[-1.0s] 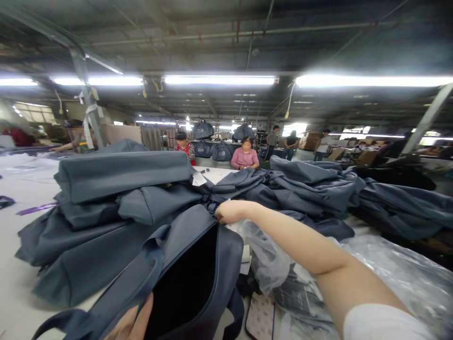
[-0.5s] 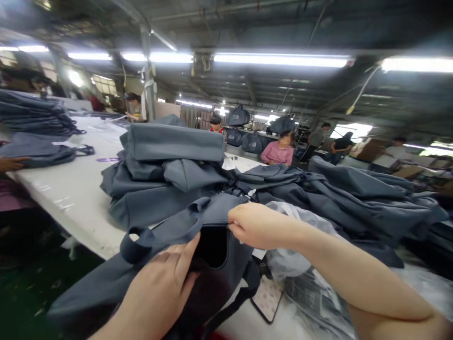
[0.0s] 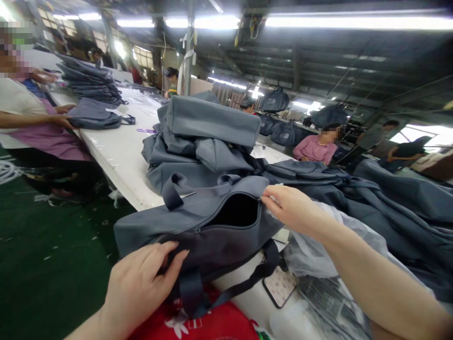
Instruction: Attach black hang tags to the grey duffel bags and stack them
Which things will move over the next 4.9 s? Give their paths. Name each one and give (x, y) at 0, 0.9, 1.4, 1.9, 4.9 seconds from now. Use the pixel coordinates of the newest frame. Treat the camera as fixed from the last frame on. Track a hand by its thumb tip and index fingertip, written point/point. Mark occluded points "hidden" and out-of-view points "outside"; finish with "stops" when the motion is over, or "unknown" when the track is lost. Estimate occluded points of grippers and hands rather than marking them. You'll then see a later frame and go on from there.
grey duffel bag: (202, 236) (206, 226) (202, 223) (208, 230) hidden
left hand: (180, 254)/(175, 248) (134, 244)/(127, 255) (115, 257)/(95, 271) (94, 274)/(87, 280) unknown
right hand: (265, 198)/(266, 205) (263, 188)/(266, 189) unknown

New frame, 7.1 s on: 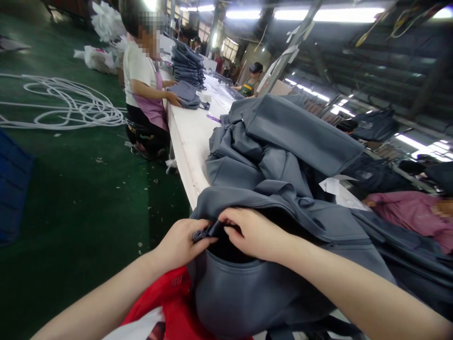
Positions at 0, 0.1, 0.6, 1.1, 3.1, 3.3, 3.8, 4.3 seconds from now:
grey duffel bag: (283, 274) (286, 270) (290, 273) (289, 274) (289, 272) (272, 267) (285, 276) (270, 268)
left hand: (214, 236)/(210, 236) (215, 233)/(213, 235) (219, 245)/(221, 234) (208, 238)/(218, 226) (317, 259)/(330, 259) (337, 255)/(340, 256) (335, 246)/(337, 256) (310, 247)/(313, 252)
right hand: (228, 228)/(218, 221) (217, 237)/(211, 217) (221, 233)/(217, 226) (218, 238)/(220, 235) (384, 270)/(367, 233) (363, 271)/(352, 239) (283, 299)/(275, 282) (246, 274)/(244, 251)

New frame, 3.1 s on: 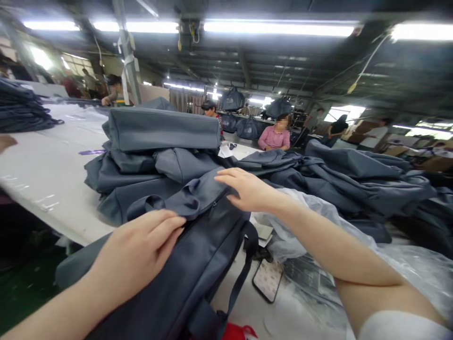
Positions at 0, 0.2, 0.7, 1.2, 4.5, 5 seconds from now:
left hand: (187, 229)/(198, 220) (215, 208)/(219, 206) (209, 204)/(216, 208) (204, 216)/(210, 216) unknown
right hand: (230, 198)/(215, 183) (232, 205)/(218, 190) (162, 292)/(170, 277) (160, 292)/(160, 269) (230, 279)/(230, 281) (231, 274)/(231, 276)

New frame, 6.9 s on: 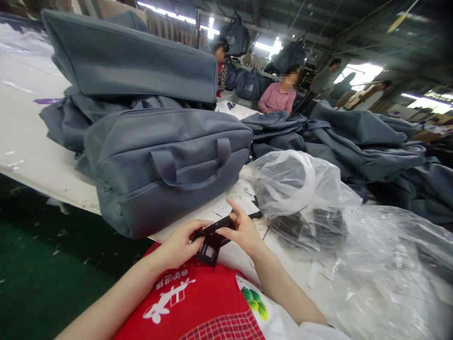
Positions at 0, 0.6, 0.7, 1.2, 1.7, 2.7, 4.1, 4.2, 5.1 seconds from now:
black hang tag set: (214, 238) (208, 235) (209, 236) (208, 239) (193, 227) hidden (153, 167) (154, 168) (161, 175)
left hand: (204, 239)/(216, 226) (201, 218)/(200, 221) (206, 213)/(205, 220) (189, 202)/(190, 209) (180, 209)/(173, 180) (123, 173)/(124, 139) (140, 130)/(151, 132) (147, 133)/(155, 134) (145, 140)/(155, 138)
right hand: (217, 231)/(219, 212) (224, 219)/(217, 219) (218, 219)/(209, 220) (208, 224)/(203, 224) (197, 221)/(198, 215) (166, 134)/(159, 125) (181, 161)/(185, 170) (183, 162)/(185, 176) (133, 259)/(130, 194)

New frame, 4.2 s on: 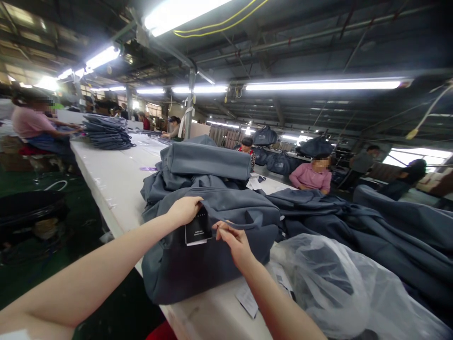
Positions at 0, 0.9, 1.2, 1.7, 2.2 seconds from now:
black hang tag set: (197, 228) (203, 235) (208, 245) (214, 237) (220, 240)
left hand: (201, 202)/(204, 202) (199, 206)/(204, 205) (203, 216)/(206, 220) (201, 220)/(207, 218) (196, 213)/(195, 222)
right hand: (221, 228)/(221, 240) (169, 308)/(183, 245) (171, 289)/(191, 243) (236, 236)/(231, 228) (223, 241)/(222, 241)

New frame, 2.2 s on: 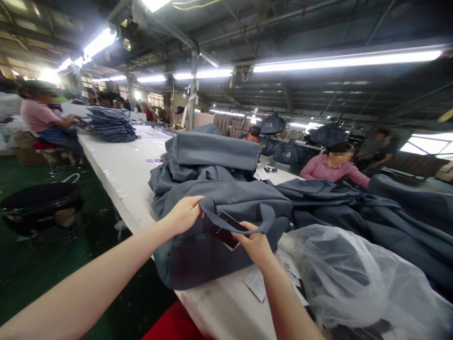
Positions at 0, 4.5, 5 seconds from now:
grey duffel bag: hidden (280, 179) (216, 216)
left hand: (205, 204)/(204, 214) (184, 202)/(190, 200) (186, 275)/(179, 261)

